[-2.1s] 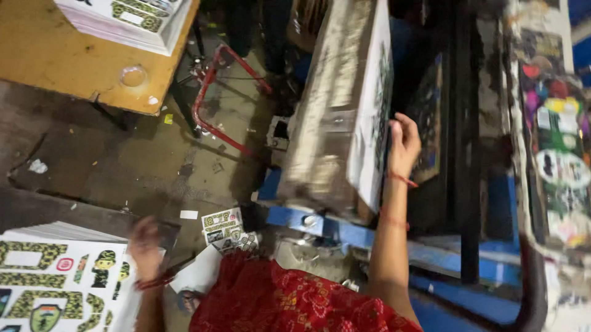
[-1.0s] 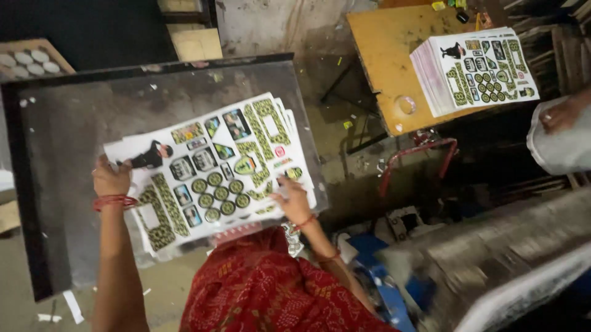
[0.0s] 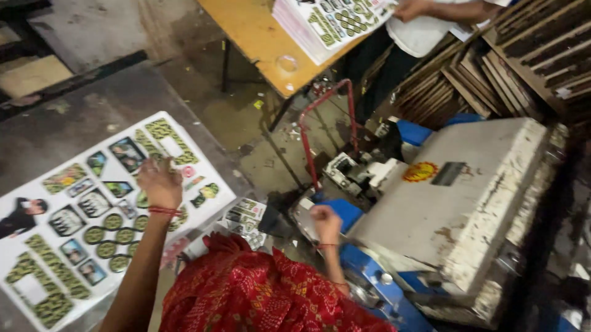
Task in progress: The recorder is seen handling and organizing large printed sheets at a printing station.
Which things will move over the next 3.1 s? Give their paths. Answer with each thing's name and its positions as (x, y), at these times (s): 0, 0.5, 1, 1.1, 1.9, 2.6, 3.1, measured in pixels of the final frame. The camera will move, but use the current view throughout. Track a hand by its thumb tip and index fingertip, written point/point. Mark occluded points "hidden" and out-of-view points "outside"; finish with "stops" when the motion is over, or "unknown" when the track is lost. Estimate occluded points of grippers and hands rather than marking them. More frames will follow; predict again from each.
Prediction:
printed sticker sheet: hidden (453, 184) (268, 163) (162, 176) (83, 219) (122, 223) (122, 223)
printed sticker sheet: (344, 18) (344, 18) (344, 18) (344, 18) hidden hidden (414, 172)
left hand: (178, 173)/(169, 157) (298, 189)/(296, 181) (206, 172)/(199, 168) (96, 194)/(80, 181) outside/(2, 198) (225, 183)/(222, 171) (309, 197)/(308, 186)
right hand: (316, 211)/(316, 210) (444, 195)/(441, 198) (262, 203)/(263, 189) (227, 208)/(226, 197) (213, 214)/(224, 183) (428, 243)/(418, 245) (359, 184)/(372, 177)

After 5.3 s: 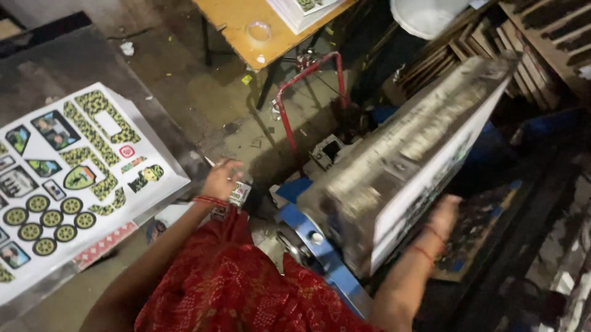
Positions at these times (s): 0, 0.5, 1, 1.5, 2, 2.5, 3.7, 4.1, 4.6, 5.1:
printed sticker sheet: (434, 189) (250, 134) (58, 208) (67, 207) (45, 211) (45, 211) hidden hidden hidden hidden
printed sticker sheet: outside outside outside (370, 67) (406, 129) (434, 177) outside (11, 221) (37, 225) (37, 225)
printed sticker sheet: hidden outside outside outside outside hidden hidden hidden hidden (404, 180)
left hand: (240, 175)/(240, 164) (181, 149)/(172, 149) outside outside (175, 169)/(171, 154) (252, 198)/(254, 187) outside outside (177, 173)/(172, 162) (265, 206)/(266, 194)
right hand: (454, 210)/(444, 198) (218, 193)/(220, 177) (126, 223)/(122, 189) (161, 206)/(169, 170) (293, 224)/(290, 221) (422, 198)/(415, 204) (158, 213)/(162, 168) (167, 215)/(176, 185) (401, 251)/(395, 240) (355, 187)/(360, 191)

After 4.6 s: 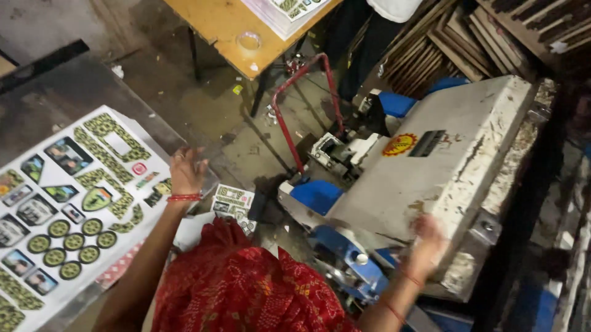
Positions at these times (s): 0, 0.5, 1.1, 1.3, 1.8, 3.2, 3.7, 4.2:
printed sticker sheet: hidden (423, 163) (97, 195) (89, 214) (93, 208) (102, 203) (105, 202) (90, 201)
left hand: (207, 161)/(202, 151) (290, 191)/(290, 179) outside outside outside outside outside outside
right hand: (428, 227)/(420, 218) (375, 171)/(380, 176) (163, 215)/(160, 195) (157, 221)/(151, 185) (151, 216)/(154, 173) (141, 177)/(149, 148) (234, 198)/(240, 195) (270, 255)/(271, 245)

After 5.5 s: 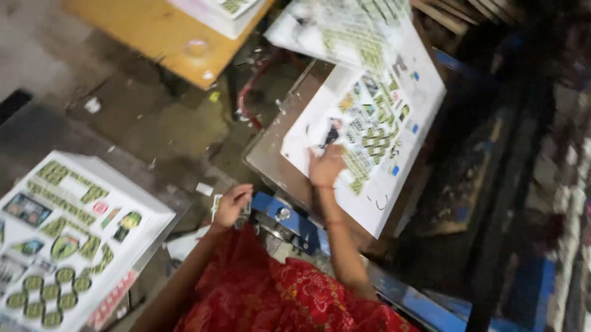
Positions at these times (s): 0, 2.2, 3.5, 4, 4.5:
printed sticker sheet: (362, 134) (57, 242) hidden hidden hidden
left hand: (247, 193)/(249, 185) (208, 195)/(207, 187) (148, 307)/(151, 279) outside (298, 305)/(302, 305)
right hand: (310, 151)/(332, 146) (443, 161)/(435, 162) (34, 220)/(25, 197) unknown

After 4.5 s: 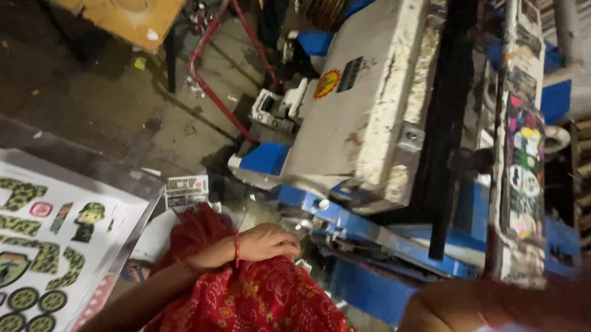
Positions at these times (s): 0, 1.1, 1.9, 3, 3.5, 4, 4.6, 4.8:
printed sticker sheet: outside outside hidden (270, 107) outside outside outside outside
left hand: (292, 249)/(295, 249) outside outside (209, 162)/(202, 152) outside outside (94, 198)/(75, 187) (144, 183)/(132, 169)

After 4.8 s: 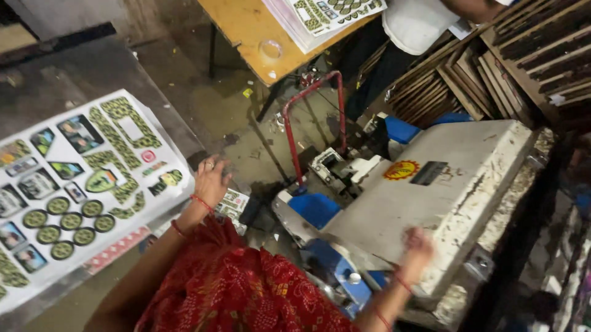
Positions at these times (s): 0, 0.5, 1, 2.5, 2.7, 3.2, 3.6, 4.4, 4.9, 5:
printed sticker sheet: hidden (420, 177) (118, 179) (65, 197) (65, 197) (65, 197) hidden hidden hidden hidden
printed sticker sheet: (337, 11) (337, 11) (337, 11) hidden hidden (295, 160) (31, 202) (54, 208) (63, 205) (63, 205)
left hand: (229, 177)/(228, 162) (301, 198)/(302, 187) (28, 180)/(23, 182) (216, 173)/(214, 159) (240, 181)/(239, 167) (248, 168)/(246, 168) outside outside (214, 174)/(212, 161) (226, 178)/(224, 165)
right hand: (420, 239)/(417, 230) (371, 184)/(371, 185) (195, 197)/(194, 182) (400, 241)/(403, 231) (493, 246)/(483, 245) (245, 194)/(252, 175) (138, 217)/(134, 197) (197, 209)/(209, 188) (396, 245)/(397, 245) (468, 277)/(465, 276)

